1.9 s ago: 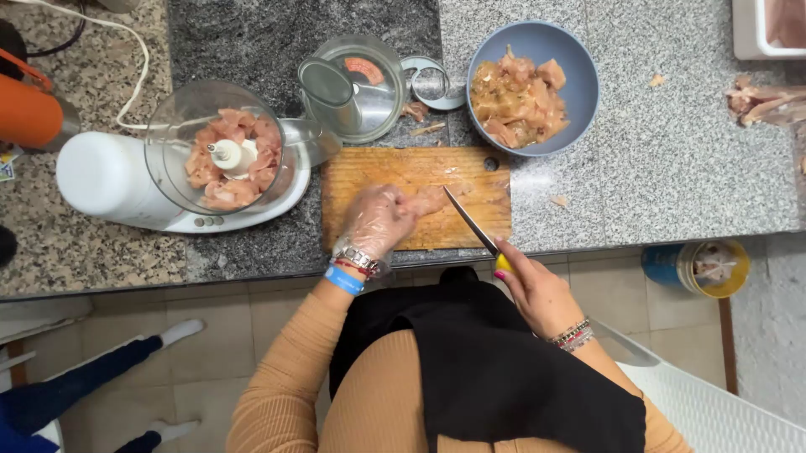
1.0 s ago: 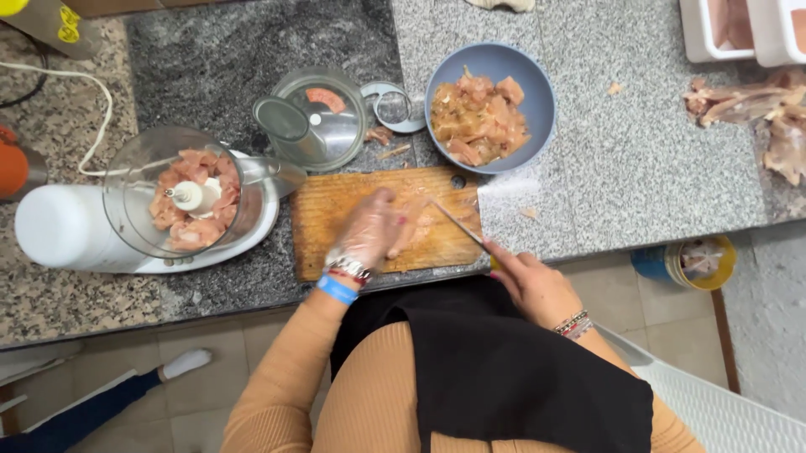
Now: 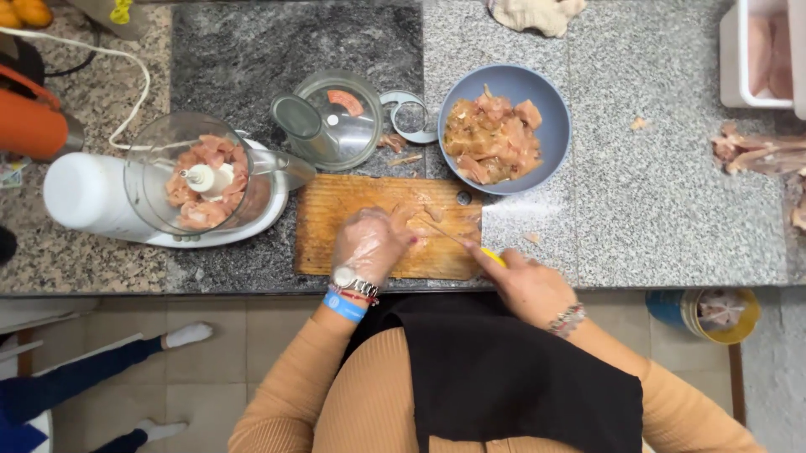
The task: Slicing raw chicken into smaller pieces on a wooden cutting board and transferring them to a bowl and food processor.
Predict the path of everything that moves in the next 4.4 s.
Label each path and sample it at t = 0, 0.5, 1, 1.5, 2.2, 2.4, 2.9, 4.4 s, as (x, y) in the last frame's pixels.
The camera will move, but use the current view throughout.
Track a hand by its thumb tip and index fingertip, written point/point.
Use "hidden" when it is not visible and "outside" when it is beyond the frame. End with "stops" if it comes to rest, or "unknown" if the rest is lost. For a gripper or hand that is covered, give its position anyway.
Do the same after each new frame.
yellow-handled knife: (469, 245) (478, 253) (437, 250) (416, 256) (444, 256) (424, 271) (406, 249) (393, 239)
long raw chicken strip: (411, 219) (409, 235) (399, 238) (376, 241) (359, 244) (359, 247) (351, 245) (348, 239)
bunch of diced raw chicken: hidden hidden hidden (423, 234) (424, 233) (431, 218) stops
left hand: (418, 236)/(392, 228) (415, 238)/(391, 228) (400, 241)/(381, 239) (390, 256)/(367, 258) (332, 249)/(334, 239) (364, 258)/(366, 245) (359, 268)/(360, 263) (361, 254)/(359, 252)
right hand: (497, 279)/(469, 242) (513, 292)/(480, 249) (478, 278)/(443, 250) (457, 287)/(424, 258) (467, 297)/(457, 260) (454, 308)/(436, 273) (445, 275)/(408, 247) (440, 261)/(403, 238)

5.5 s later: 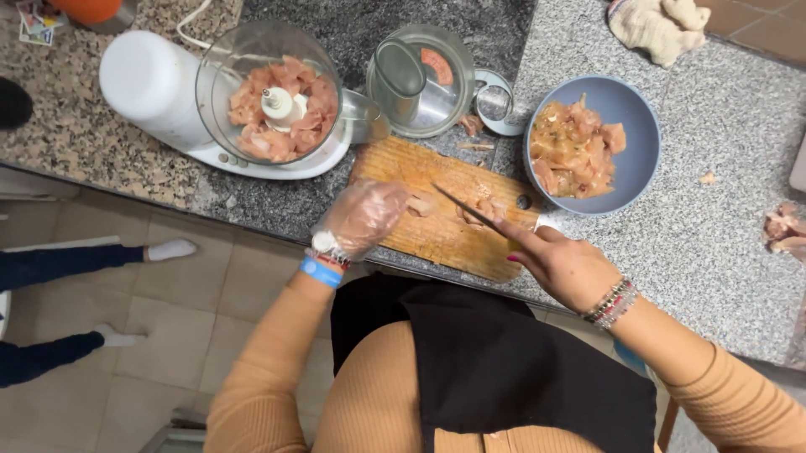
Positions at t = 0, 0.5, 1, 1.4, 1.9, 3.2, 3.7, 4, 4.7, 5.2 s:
yellow-handled knife: (484, 219) (510, 255) (509, 267) (484, 261) (467, 242) (452, 243) (446, 246) (459, 243) (436, 244) (443, 249)
long raw chicken strip: (417, 205) (424, 211) (409, 223) (415, 213) (418, 212) (412, 205) (408, 214) (412, 220) (408, 214) (410, 211)
left hand: (399, 205)/(403, 196) (401, 221)/(397, 219) (412, 226)/(402, 237) (423, 249)/(416, 261) (427, 222)/(415, 229) (405, 228)/(403, 232) (416, 226)/(413, 234) (420, 224)/(408, 245) (416, 222)/(406, 230) (401, 214)/(390, 222)
right hand: (512, 260)/(498, 220) (535, 299)/(528, 260) (533, 311)/(525, 271) (508, 307)/(501, 267) (499, 287)/(477, 248) (478, 276)/(463, 241) (472, 286)/(460, 248) (479, 286)/(473, 249) (472, 291)/(449, 249) (464, 285)/(457, 251)

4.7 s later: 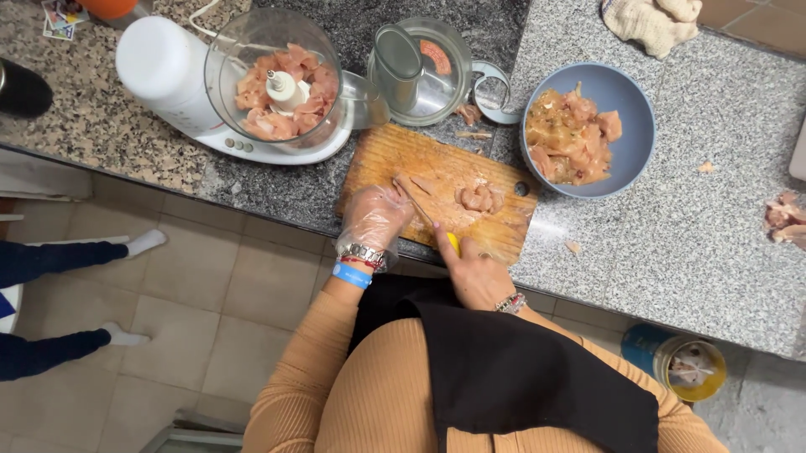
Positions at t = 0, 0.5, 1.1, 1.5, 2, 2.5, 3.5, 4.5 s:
yellow-handled knife: (428, 219) (435, 223) (479, 250) (550, 258) (488, 254) (465, 242) (563, 270) (548, 264)
bunch of diced raw chicken: (480, 198) (480, 198) (480, 198) (480, 198) (480, 198) (480, 198) (480, 198) (325, 94)
left hand: (409, 196)/(399, 205) (395, 190)/(384, 199) (423, 161)/(449, 128) (430, 201)/(439, 180) (449, 228)/(434, 211) (441, 211)/(429, 206) (464, 215)/(428, 195) (368, 104)/(354, 103)
right hand: (462, 266)/(441, 223) (455, 258)/(448, 225) (510, 296)/(491, 253) (554, 300)/(563, 264) (500, 301)/(503, 264) (472, 282)/(472, 245) (568, 312)/(575, 275) (561, 308)/(562, 266)

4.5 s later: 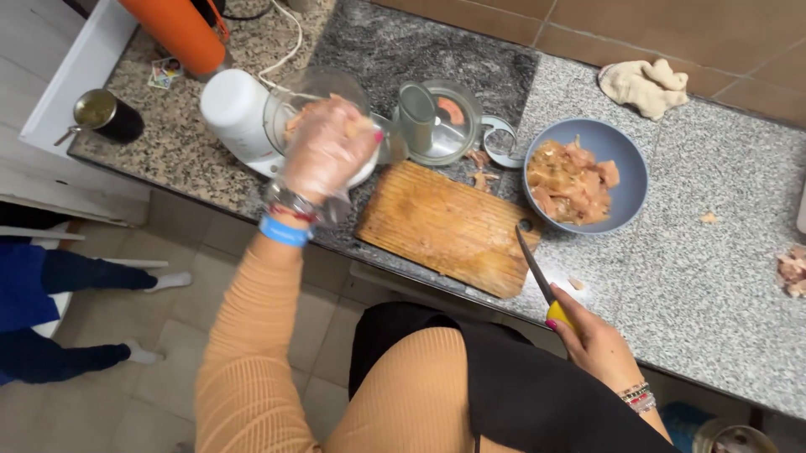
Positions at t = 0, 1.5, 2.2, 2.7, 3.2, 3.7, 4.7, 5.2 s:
yellow-handled knife: (542, 283) (661, 291) (570, 259) (490, 243) (505, 251) (479, 237) (548, 267) (522, 263)
small raw chicken chunk: (608, 174) hidden (468, 209) (457, 213) (458, 211) (456, 214) (490, 227) hidden
left hand: (378, 133)/(369, 133) (615, 168)/(609, 157) (480, 220)/(468, 205) (461, 217)/(449, 213) (457, 219)/(446, 208) (454, 215)/(442, 217) (503, 249)/(497, 239) (344, 118)/(350, 118)
right hand: (556, 326)/(555, 285) (644, 324)/(670, 303) (575, 297)/(588, 263) (496, 280)/(495, 247) (521, 292)/(516, 257) (493, 274)/(484, 241) (556, 307)/(560, 271) (530, 301)/(534, 264)

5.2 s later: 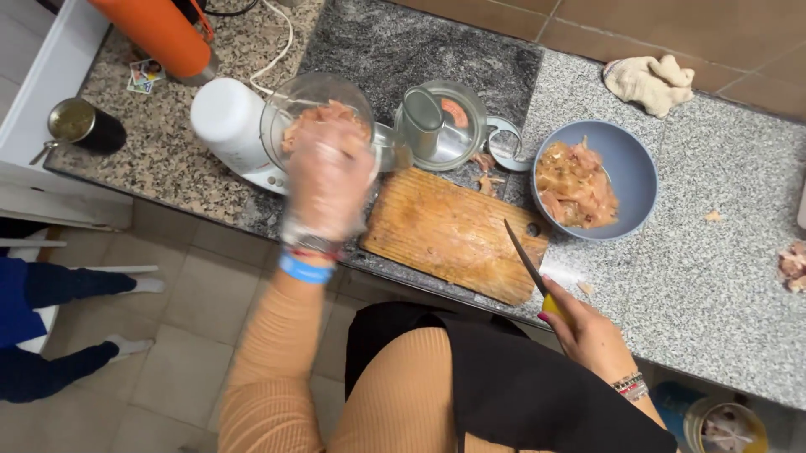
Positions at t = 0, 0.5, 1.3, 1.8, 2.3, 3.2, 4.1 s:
yellow-handled knife: (535, 276) (553, 286) (648, 286) (657, 289) (639, 281) (517, 248) (494, 252)
reddish raw chicken piece: hidden hidden hidden hidden (562, 165) (476, 219) (445, 217)
left hand: (349, 138)/(355, 136) (460, 112)/(464, 105) (608, 148)/(605, 143) (599, 140)/(596, 142) (566, 163)/(562, 161) (481, 234)/(459, 223) (422, 231)/(413, 216)
right hand: (545, 316)/(548, 277) (557, 323)/(562, 285) (641, 326)/(666, 293) (645, 327)/(675, 293) (632, 320)/(657, 284) (526, 283)/(519, 245) (514, 293)/(506, 257)

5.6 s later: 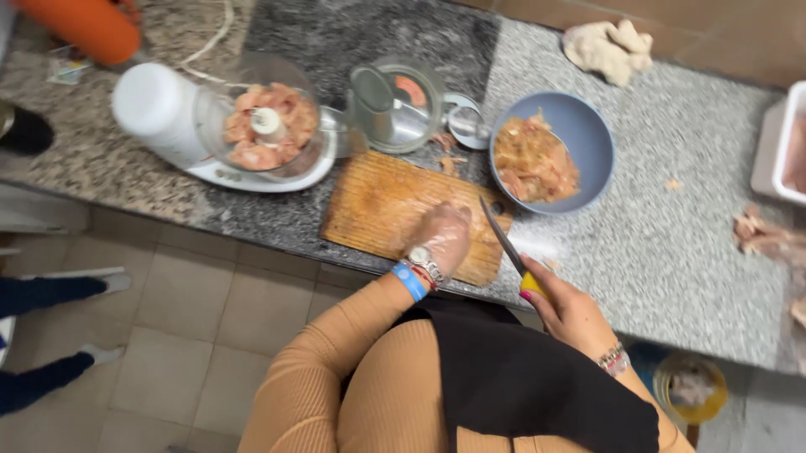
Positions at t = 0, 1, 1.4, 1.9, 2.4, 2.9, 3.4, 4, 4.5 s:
yellow-handled knife: (513, 254) (520, 267) (589, 274) (613, 268) (615, 262) (531, 255) (460, 234) (483, 257) (432, 219)
small pink raw chicken piece: hidden hidden hidden hidden (558, 188) (443, 198) (431, 202) (411, 194) (400, 201)
left hand: (463, 223)/(461, 222) (376, 119)/(367, 114) (529, 156)/(526, 152) (542, 184)/(529, 176) (535, 205)/(545, 194) (441, 226)/(440, 178) (430, 211)/(420, 211) (415, 225)/(409, 203) (401, 205)/(393, 206)
right hand: (526, 295)/(527, 257) (521, 310)/(534, 268) (576, 311)/(609, 277) (601, 306)/(629, 274) (602, 299)/(629, 267) (533, 292)/(547, 253) (470, 273)/(468, 237) (504, 298)/(495, 259) (465, 263)/(439, 222)

